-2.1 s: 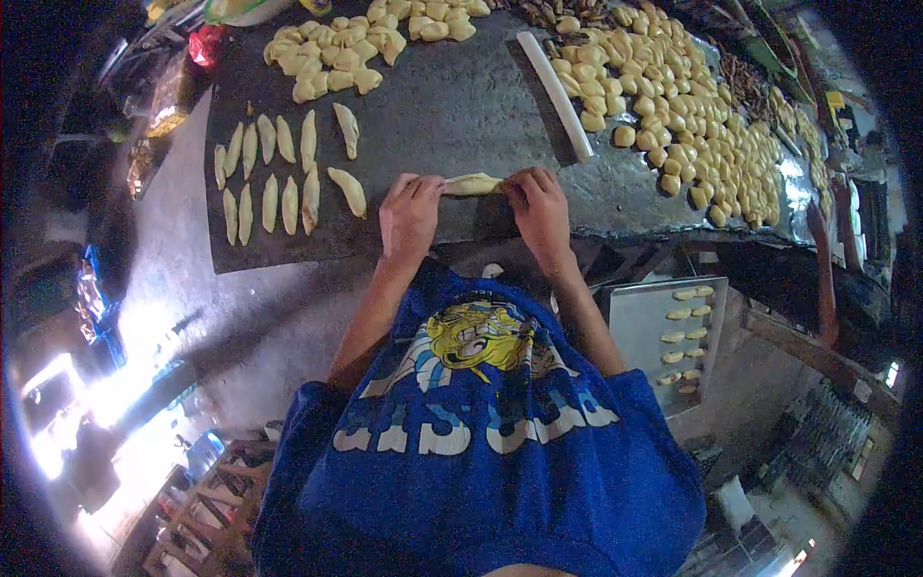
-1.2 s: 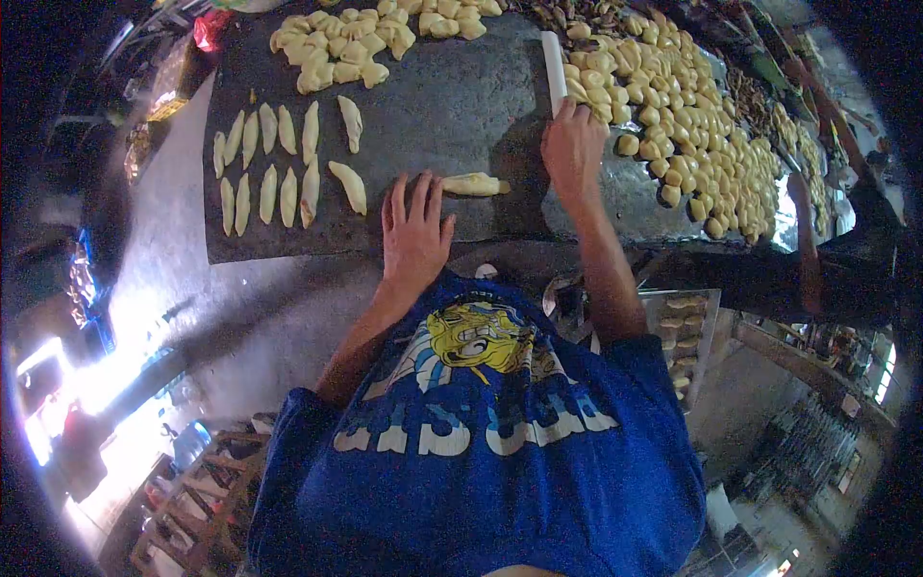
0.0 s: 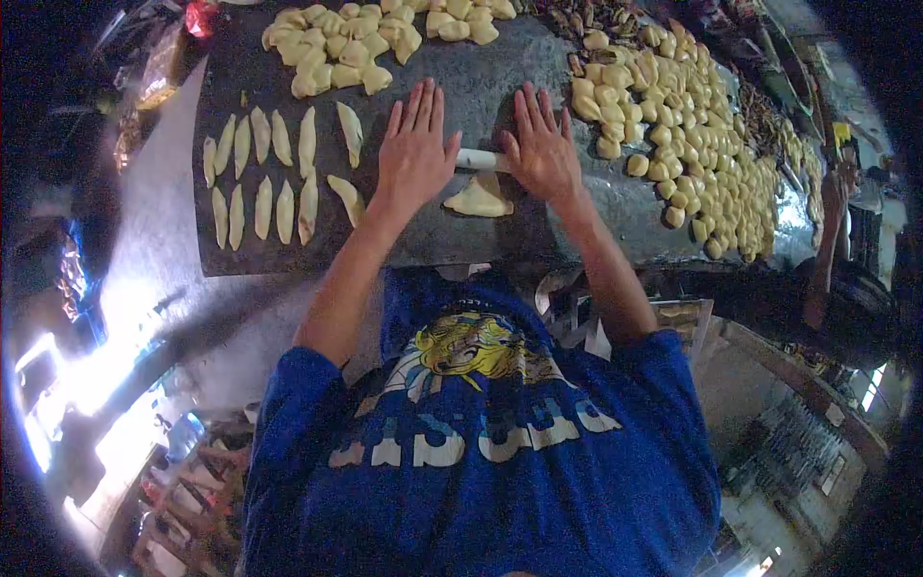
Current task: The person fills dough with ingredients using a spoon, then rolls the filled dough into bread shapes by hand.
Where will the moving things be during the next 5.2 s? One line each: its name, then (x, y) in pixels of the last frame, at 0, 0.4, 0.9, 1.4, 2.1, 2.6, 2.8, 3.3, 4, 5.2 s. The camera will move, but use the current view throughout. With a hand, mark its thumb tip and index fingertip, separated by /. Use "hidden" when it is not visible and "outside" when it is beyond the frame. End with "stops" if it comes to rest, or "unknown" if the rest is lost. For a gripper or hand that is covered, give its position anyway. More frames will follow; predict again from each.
white rolling pin: (476, 160) (486, 148) (477, 193) (478, 158) (478, 182) (472, 209) (469, 210) (473, 209) (465, 213) (556, 165)
elongated filled dough roll: (479, 198) (479, 198) (479, 198) (479, 198) (479, 198) (479, 198) (479, 198) (479, 198) (479, 198) (486, 232)
left hand: (456, 132)/(437, 89) (456, 109)/(437, 64) (442, 208)/(441, 173) (451, 131)/(436, 90) (447, 160)/(431, 117) (435, 224)/(433, 195) (430, 231)/(433, 198) (437, 230)/(436, 202) (427, 242)/(435, 212) (453, 257)/(451, 224)
right hand: (505, 133)/(522, 92) (532, 167)/(524, 137) (531, 215)/(519, 189) (512, 141)/(533, 104) (525, 211)/(520, 176) (528, 239)/(525, 207) (535, 236)/(523, 209) (534, 233)/(527, 203) (542, 245)/(531, 224) (590, 217)/(594, 196)

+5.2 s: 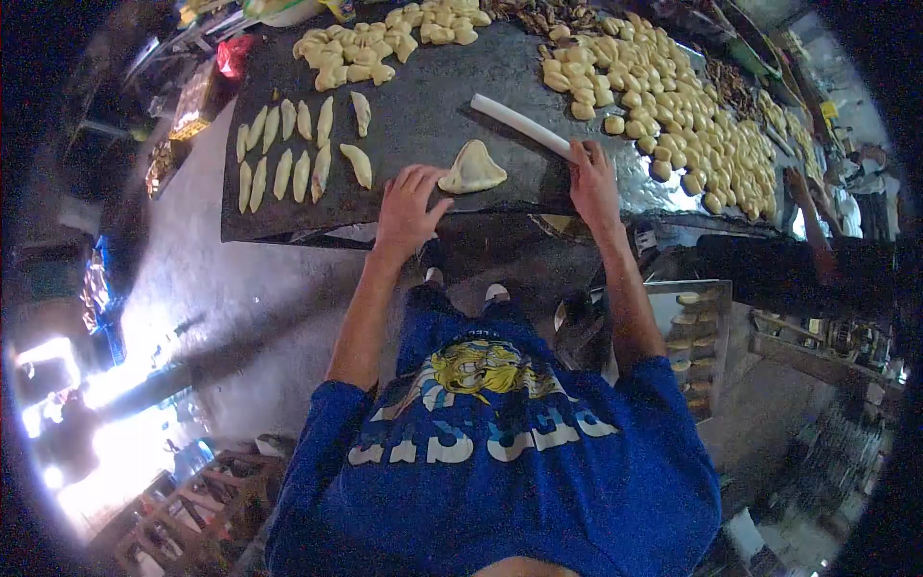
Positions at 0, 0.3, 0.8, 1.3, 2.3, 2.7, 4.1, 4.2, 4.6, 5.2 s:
white rolling pin: (539, 133) (547, 83) stops
elongated filled dough roll: (473, 170) (471, 171) (471, 163) (389, 119) stops
small dough piece: hidden hidden hidden hidden (450, 27) (482, 30) (398, 123) (420, 97) (381, 119) hidden
left hand: (447, 202)/(442, 168) (448, 198)/(443, 181) (433, 153)/(417, 130) (417, 41)/(405, 25) (277, 162)/(260, 144) (288, 167)/(273, 148) (390, 135)/(379, 114) (406, 120)/(395, 91) (404, 102)/(399, 87) (317, 110)/(309, 90)
right hand: (573, 163)/(571, 141) (509, 187)/(500, 171) (503, 150)/(512, 134) (512, 73)/(522, 69) (440, 40)/(438, 25) (475, 37)/(488, 22) (410, 144)/(401, 125) (405, 148)/(410, 137) (413, 92)/(391, 104) outside

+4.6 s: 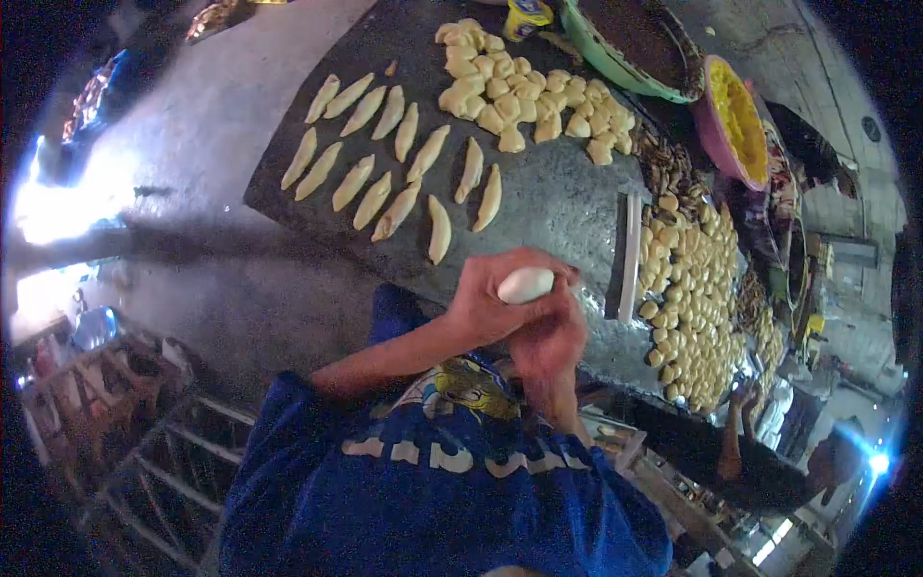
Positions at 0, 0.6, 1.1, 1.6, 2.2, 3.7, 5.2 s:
small dough piece: (525, 284) hidden hidden (586, 109) (494, 281) (501, 206) (593, 311)
brown banana slice: hidden hidden hidden hidden hidden (694, 145) (595, 318)
left hand: (559, 296)/(565, 273) (462, 200)/(465, 159) (428, 166)/(438, 149) (477, 185)/(493, 177) (478, 261)/(485, 264) (491, 182)/(510, 182) (574, 301)/(591, 291)
right hand: (571, 287)/(540, 268) (621, 5)/(628, 21) (598, 9)/(611, 23) (622, 78)/(591, 93) (517, 293)/(495, 279) (693, 133)/(694, 137) (571, 356)/(582, 345)

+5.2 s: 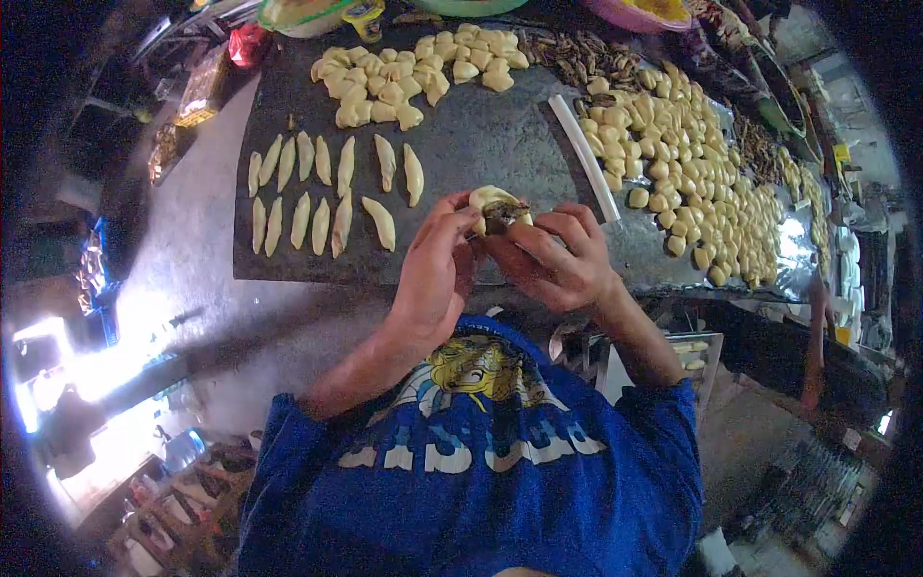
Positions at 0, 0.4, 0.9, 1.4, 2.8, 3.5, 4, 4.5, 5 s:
small dough piece: (498, 208) (494, 213) (481, 198) (467, 206) (525, 273) (516, 265) (521, 252) stops
left hand: (462, 207)/(487, 191) (487, 224)/(497, 204) (482, 200)/(490, 192) (469, 204)/(476, 199) (524, 271)/(523, 262) (523, 269)/(514, 256) (533, 257)/(520, 242) (533, 251)/(522, 233) (523, 252)/(519, 236)
right hand: (515, 266)/(502, 246) (511, 225)/(517, 199) (501, 221)/(514, 197) (484, 200)/(488, 200) (544, 269)/(540, 266) (540, 269)/(538, 257) (549, 260)/(551, 253) (566, 253)/(566, 250) (546, 262)/(548, 254)

